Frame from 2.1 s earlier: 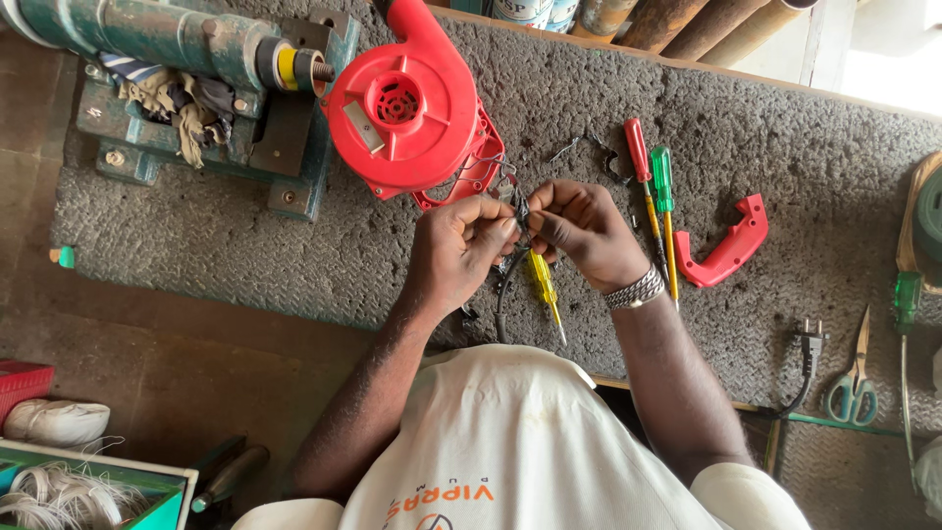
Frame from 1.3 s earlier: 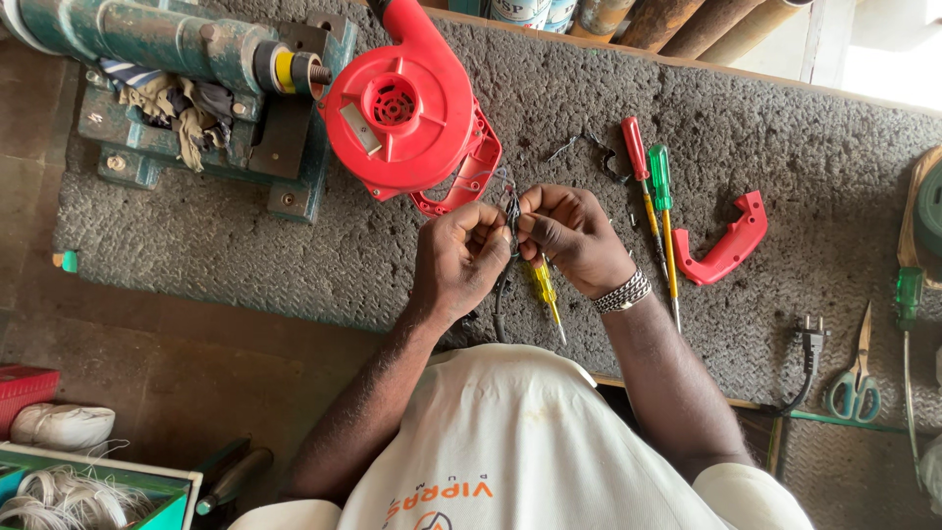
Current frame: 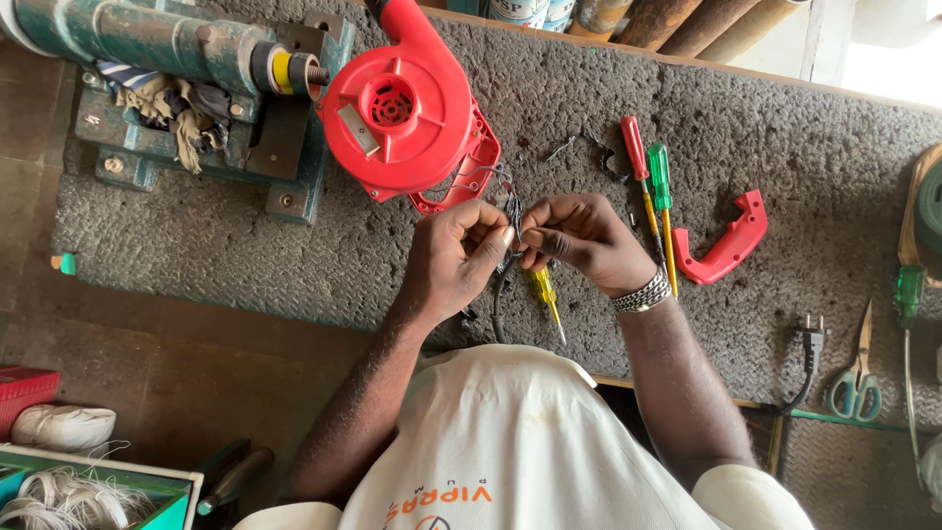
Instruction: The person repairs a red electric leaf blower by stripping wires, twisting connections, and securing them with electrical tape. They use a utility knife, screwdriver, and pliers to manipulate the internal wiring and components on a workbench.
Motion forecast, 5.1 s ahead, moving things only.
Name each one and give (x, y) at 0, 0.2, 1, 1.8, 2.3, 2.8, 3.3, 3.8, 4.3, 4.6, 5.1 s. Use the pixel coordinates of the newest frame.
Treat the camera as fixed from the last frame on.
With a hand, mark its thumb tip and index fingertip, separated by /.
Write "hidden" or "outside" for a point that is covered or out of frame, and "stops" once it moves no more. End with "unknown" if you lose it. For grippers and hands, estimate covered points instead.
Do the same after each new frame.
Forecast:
green-handled utility knife: hidden hidden (551, 222) (602, 249) (584, 254) (582, 266) (578, 267) (578, 268) (577, 269) (578, 271) (579, 280)
right hand: (533, 238)/(524, 235) (536, 239)/(526, 230) (572, 226)/(574, 217) (580, 241)/(579, 227) (551, 248)/(554, 232) (542, 252)/(554, 245) (539, 251)/(550, 251) (539, 248)/(550, 249) (539, 250)/(551, 253) stops

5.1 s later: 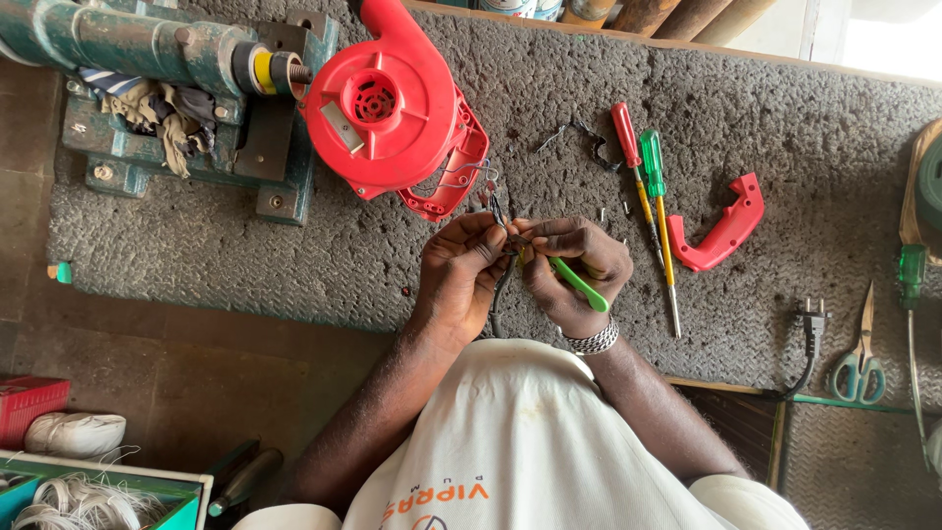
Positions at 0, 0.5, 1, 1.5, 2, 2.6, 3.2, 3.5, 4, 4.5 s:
green-handled utility knife: (568, 274) (566, 276) (571, 276) (594, 253) (553, 198) stops
left hand: (495, 235)/(493, 221) (496, 237)/(494, 224) (498, 237)/(495, 224) (499, 241)/(499, 227) (500, 234)/(501, 222) (495, 236)/(496, 232) (494, 243)/(496, 239) (494, 239)/(494, 240) (501, 229)/(499, 232) (499, 226)/(495, 229)
right hand: (531, 249)/(541, 252) (530, 249)/(542, 255) (530, 248)/(546, 256) (556, 238)/(560, 240) (548, 213)/(564, 203) (504, 252)/(515, 242) (501, 260)/(507, 240) (506, 254)/(510, 242) (517, 242)/(513, 230) (516, 242)/(516, 230)

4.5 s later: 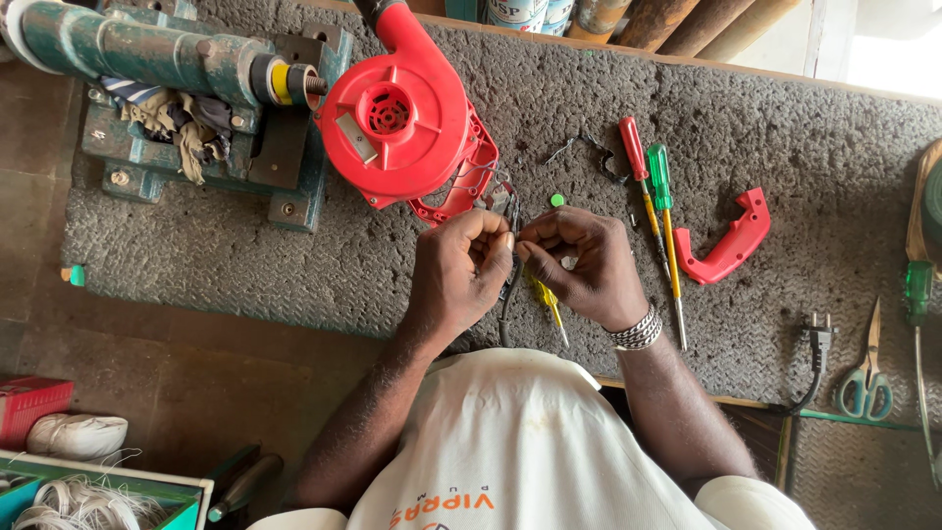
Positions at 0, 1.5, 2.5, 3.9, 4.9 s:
left hand: (507, 236)/(503, 239) (484, 206)/(474, 205) (483, 188)/(470, 185) (509, 194)/(511, 206) (452, 159)/(465, 177)

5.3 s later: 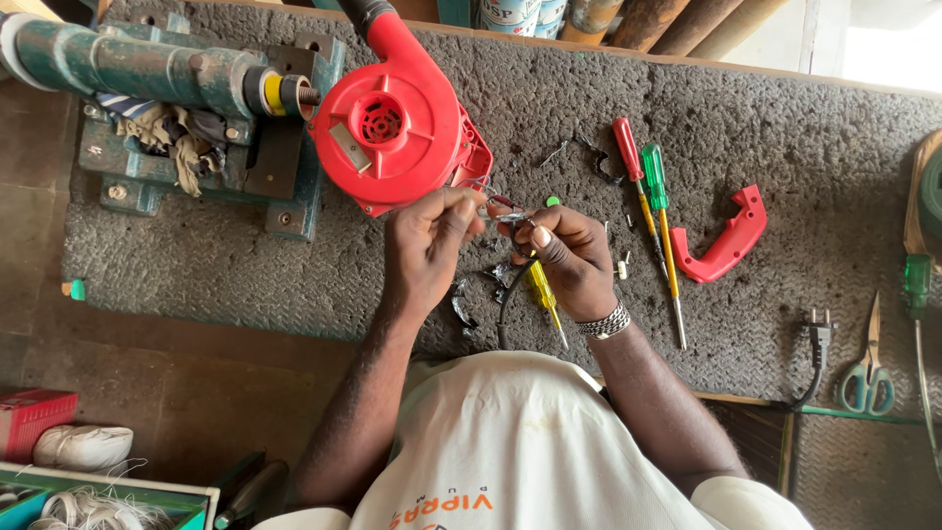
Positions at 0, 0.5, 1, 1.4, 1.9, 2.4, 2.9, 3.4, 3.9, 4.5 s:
left hand: (467, 201)/(480, 202) (484, 219)/(486, 214) (504, 218)/(515, 196) (503, 197)/(505, 198) (469, 185)/(480, 180) (470, 195)/(469, 177) (505, 208)/(505, 189) (506, 225)/(503, 217) (501, 226)/(500, 199) (490, 271)/(462, 290)
right hand: (540, 232)/(527, 241) (538, 232)/(527, 241) (539, 235)/(531, 246) (541, 235)/(534, 251) (543, 240)/(525, 243) (547, 232)/(525, 224) (529, 228)/(549, 192) (702, 106)/(681, 136) (609, 195)/(613, 188) (587, 284)/(590, 279)

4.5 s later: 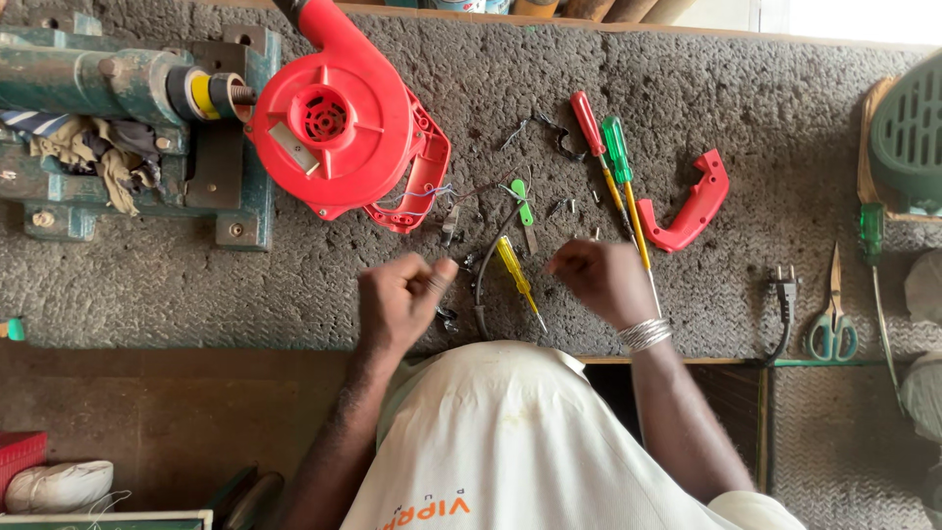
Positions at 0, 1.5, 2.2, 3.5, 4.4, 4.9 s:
yellow tester screwdriver: (521, 281) (521, 281) (521, 281) (521, 281) (565, 210) (583, 276)
black power plug: (784, 291) (784, 291) outside hidden hidden hidden
small wired trigger switch: (450, 225) (450, 225) (450, 225) (450, 225) (450, 225) (456, 245)
left hand: (453, 264)/(427, 287) (518, 270)/(503, 270) (497, 314)/(494, 278) (579, 364)/(558, 358) (445, 309)/(439, 305) (468, 256)/(443, 242)
right hand: (556, 265)/(558, 260) (729, 356)/(743, 356) outside (891, 452)/(895, 412) (628, 197)/(591, 205) (640, 267)/(612, 271)

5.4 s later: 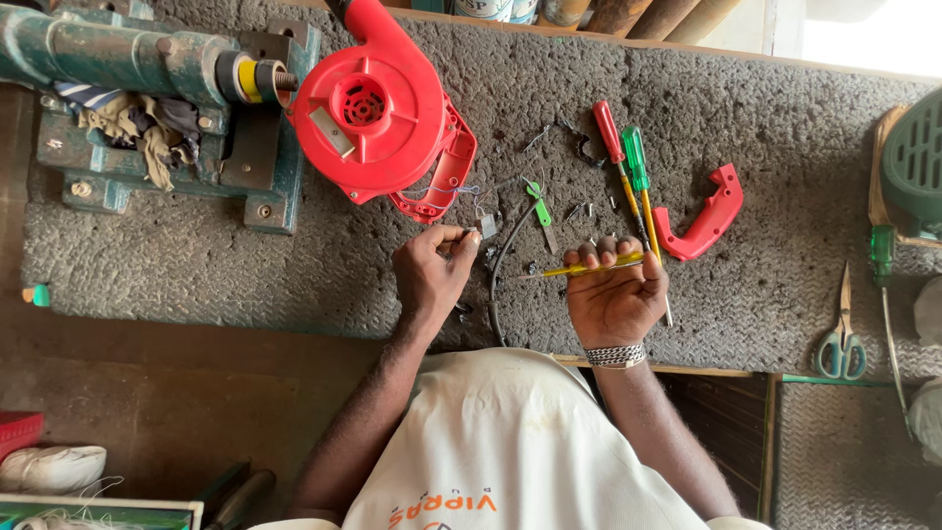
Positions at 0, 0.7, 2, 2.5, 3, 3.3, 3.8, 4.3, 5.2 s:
yellow tester screwdriver: (589, 268) (586, 271) (665, 210) (609, 155) (602, 152) stops
left hand: (474, 236)/(464, 236) (466, 238)/(457, 220) (463, 244)/(462, 227) stops
right hand: (653, 254)/(626, 255) (653, 256)/(625, 258) (743, 197)/(718, 201) (669, 135)/(657, 126) (659, 131)/(646, 125) (657, 131)/(645, 127) (669, 130)/(653, 124) (662, 122)/(644, 120) (667, 118)/(646, 116)

